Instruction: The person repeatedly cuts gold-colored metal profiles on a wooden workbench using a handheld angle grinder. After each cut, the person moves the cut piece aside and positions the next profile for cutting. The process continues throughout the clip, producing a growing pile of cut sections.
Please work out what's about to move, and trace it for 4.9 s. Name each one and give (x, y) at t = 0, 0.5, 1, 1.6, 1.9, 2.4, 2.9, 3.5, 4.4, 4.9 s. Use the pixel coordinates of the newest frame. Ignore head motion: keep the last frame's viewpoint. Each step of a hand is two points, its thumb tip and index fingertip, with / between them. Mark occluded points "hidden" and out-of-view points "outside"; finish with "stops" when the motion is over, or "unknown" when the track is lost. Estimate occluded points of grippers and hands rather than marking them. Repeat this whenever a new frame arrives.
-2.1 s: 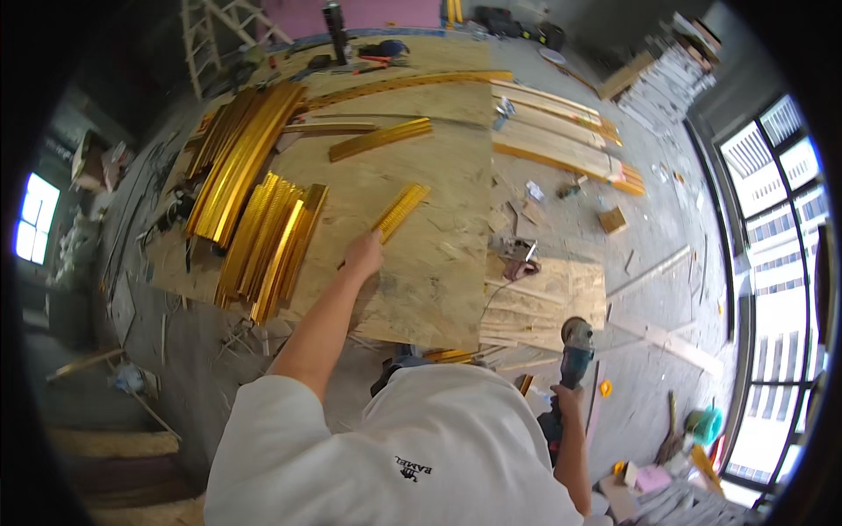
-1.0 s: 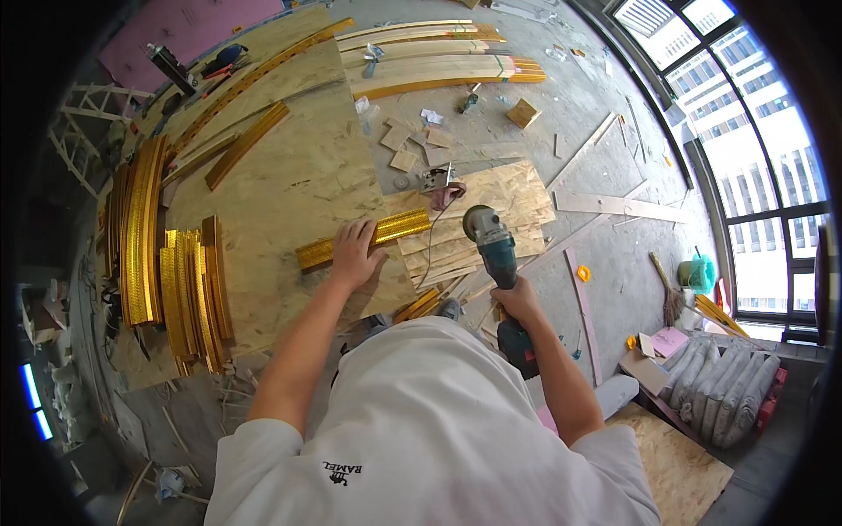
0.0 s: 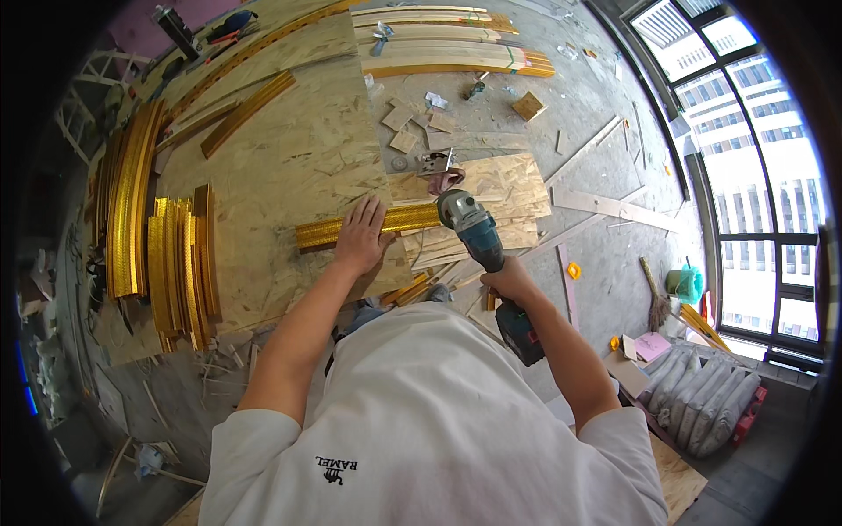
teal cordless angle grinder: (487, 252) (487, 254) (486, 254) (485, 255) (485, 256) (484, 259) (483, 262) (480, 264) (475, 260) (469, 226)
right hand: (484, 278)/(488, 275) (483, 279)/(487, 277) (484, 282)/(488, 277) (481, 284)/(484, 281) (480, 284)/(484, 282) (479, 287)/(483, 286) (480, 291)/(483, 290) (474, 292)/(478, 288) (470, 287)/(474, 285) (465, 251)/(469, 250)

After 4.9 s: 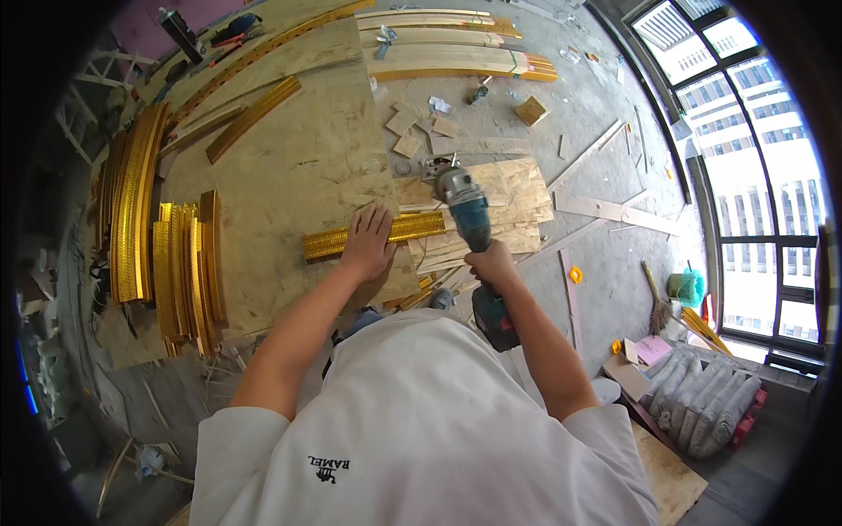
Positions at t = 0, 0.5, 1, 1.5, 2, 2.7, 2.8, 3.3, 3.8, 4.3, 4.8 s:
teal cordless angle grinder: (475, 234) (515, 248) (498, 256) (492, 258) (495, 258) (493, 262) (493, 262) (489, 263) (487, 261) (485, 228) (543, 271)
gold metal profile: (375, 234) (367, 212) (378, 224) (380, 226) (382, 226) (382, 227) (382, 227) (381, 227) (381, 228) (387, 227) (265, 120)
left hand: (394, 243)/(387, 213) (353, 222)/(348, 192) (386, 236)/(377, 206) (396, 233)/(386, 206) (397, 234)/(388, 206) (396, 234)/(388, 207) (396, 234)/(388, 207) (397, 233)/(389, 206) (397, 235)/(390, 208) (399, 238)/(392, 209) (264, 193)/(255, 180)
right hand: (471, 259)/(474, 258) (503, 268)/(506, 268) (491, 278)/(493, 279) (485, 281)/(491, 282) (489, 283)/(493, 282) (484, 286)/(490, 287) (484, 287)/(490, 287) (481, 289)/(486, 289) (479, 287)/(484, 286) (475, 249)/(479, 251) (529, 293)/(534, 291)

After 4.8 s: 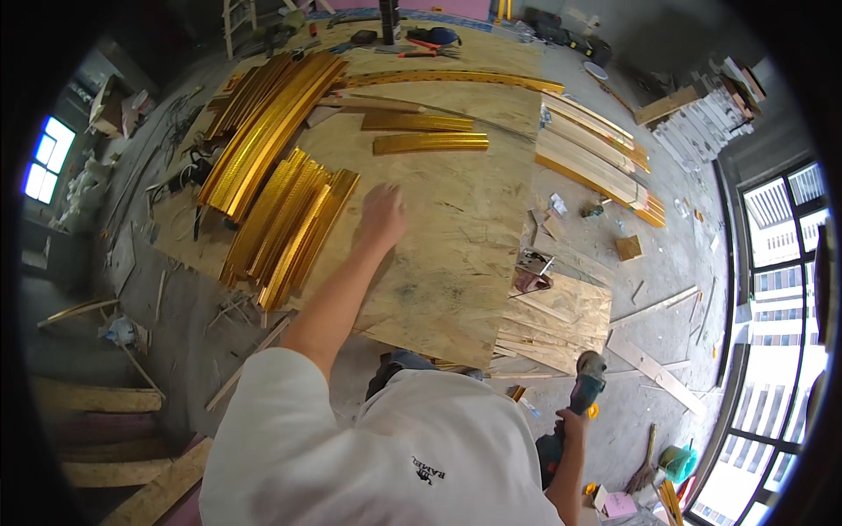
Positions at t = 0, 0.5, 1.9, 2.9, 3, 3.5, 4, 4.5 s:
teal cordless angle grinder: (581, 398) (576, 411) (554, 376) (543, 369) stops
gold metal profile: (295, 243) (300, 229) (459, 298) (464, 304) stops
left hand: (402, 206)/(400, 189) (293, 242)/(282, 234) (471, 311)/(478, 284) (482, 318)/(486, 291) stops
right hand: (561, 412)/(565, 412) (555, 421)/(557, 422) (539, 392)/(542, 393) (528, 389)/(534, 393) stops

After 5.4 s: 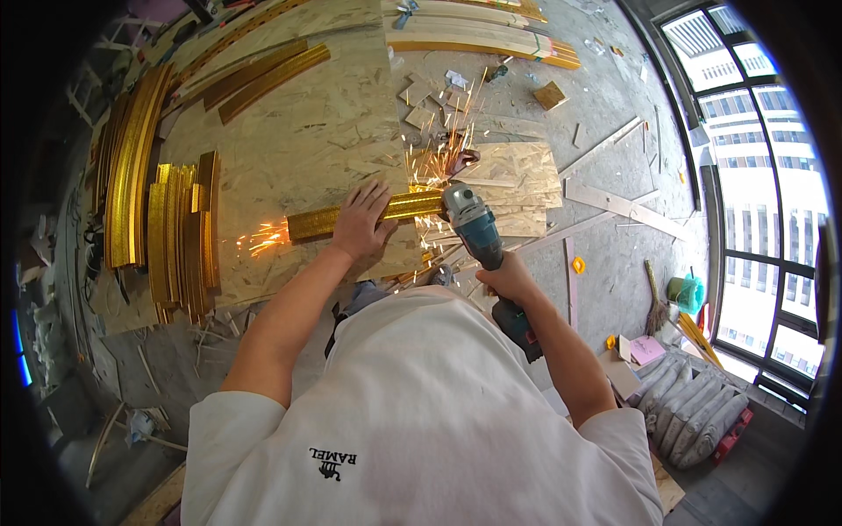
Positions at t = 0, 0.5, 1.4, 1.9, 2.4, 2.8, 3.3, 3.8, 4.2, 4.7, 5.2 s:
teal cordless angle grinder: (484, 249) (480, 250) (500, 209) (528, 234) (508, 235) (501, 239) (502, 239) (502, 240) (501, 242) (498, 244) (493, 245)
gold metal profile: (366, 216) (365, 216) (365, 212) (339, 195) (378, 197) stops
left hand: (396, 221)/(388, 190) (396, 221)/(389, 191) (376, 224)/(375, 191) (339, 204)/(348, 173) (396, 210)/(392, 180) stops
right hand: (478, 274)/(484, 271) (477, 277)/(481, 272) (487, 228)/(491, 232) (511, 252)/(515, 254) (496, 259)/(501, 260) (491, 266)/(498, 267) (492, 266)/(499, 266) (492, 267)/(498, 267) (491, 269)/(498, 269) (487, 271)/(493, 270) (485, 272)/(493, 273)

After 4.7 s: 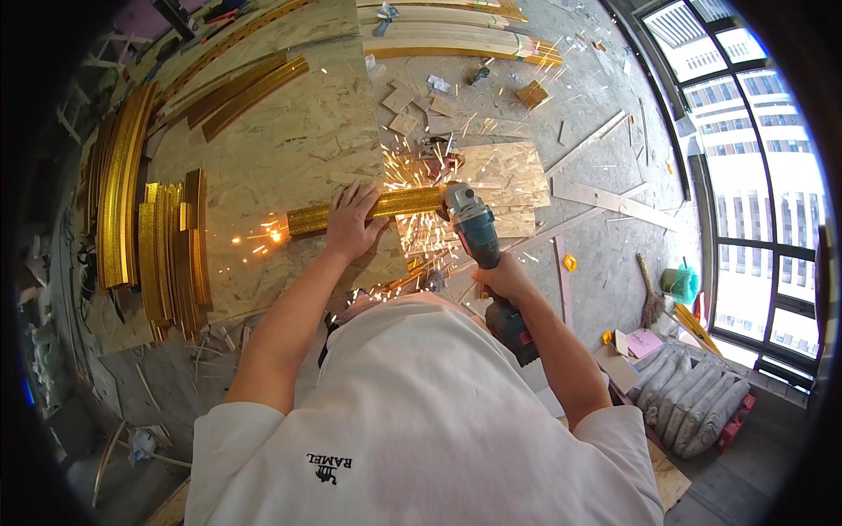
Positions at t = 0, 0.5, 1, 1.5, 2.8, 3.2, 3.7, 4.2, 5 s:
teal cordless angle grinder: (483, 247) (478, 248) (475, 245) (466, 220) (535, 275) (507, 257) (488, 239) (510, 241) (515, 273)
gold metal profile: (364, 210) (364, 210) (364, 210) (363, 212) (251, 105) stops
short gold metal profile: hidden hidden hidden hidden (228, 206) (375, 196) (376, 201) (357, 206) (314, 320)
left hand: (387, 217)/(378, 190) (386, 218)/(377, 191) (386, 218)/(378, 191) (387, 222)/(380, 194) (239, 220)/(216, 205) (388, 208)/(382, 179) (391, 210)/(381, 181) (363, 219)/(354, 191) (210, 288)/(195, 285)
right hand: (474, 274)/(479, 273) (471, 276)/(480, 276) (468, 273)/(475, 271) (459, 247)/(467, 248) (518, 287)/(521, 291) (493, 274)/(497, 275) (478, 263)/(485, 266) (496, 265)/(500, 265) (498, 287)/(503, 289)

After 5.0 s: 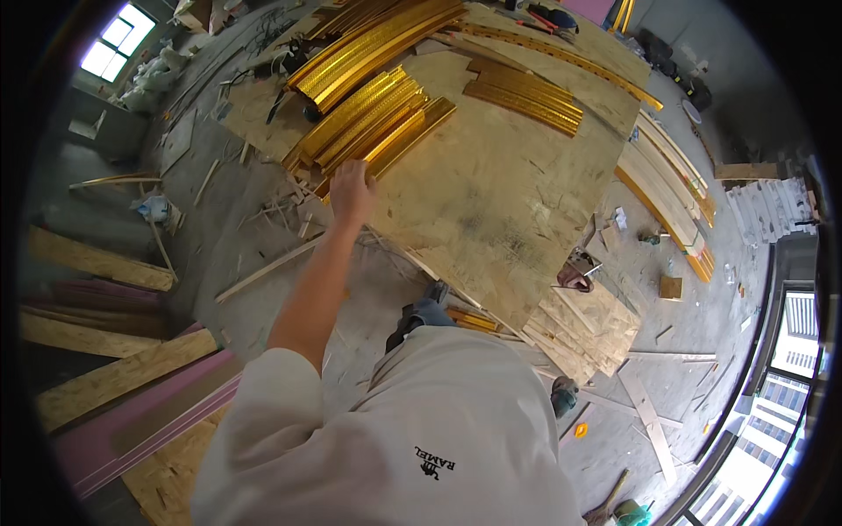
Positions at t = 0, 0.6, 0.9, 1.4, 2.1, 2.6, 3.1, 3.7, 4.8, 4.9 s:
teal cordless angle grinder: (563, 397) (540, 415) (540, 417) (570, 375) (576, 346) (577, 346) (576, 347) (574, 346) (574, 333) (576, 327)
short gold metal profile: (412, 289) (336, 317) stops
gold metal profile: (372, 153) (445, 159) (516, 247) stops
left hand: (372, 185)/(362, 171) (427, 173)/(420, 163) (514, 238)/(512, 230) (522, 263)/(534, 236) (532, 270)/(546, 244) stops
right hand: (544, 396)/(543, 401) (517, 425)/(515, 429) (520, 419)/(519, 423) (551, 383)/(551, 385) (558, 360)/(560, 365) (559, 362)/(562, 365) (559, 363)/(561, 367) (557, 362)/(559, 365) (557, 348)/(557, 353) (561, 340)/(560, 346)

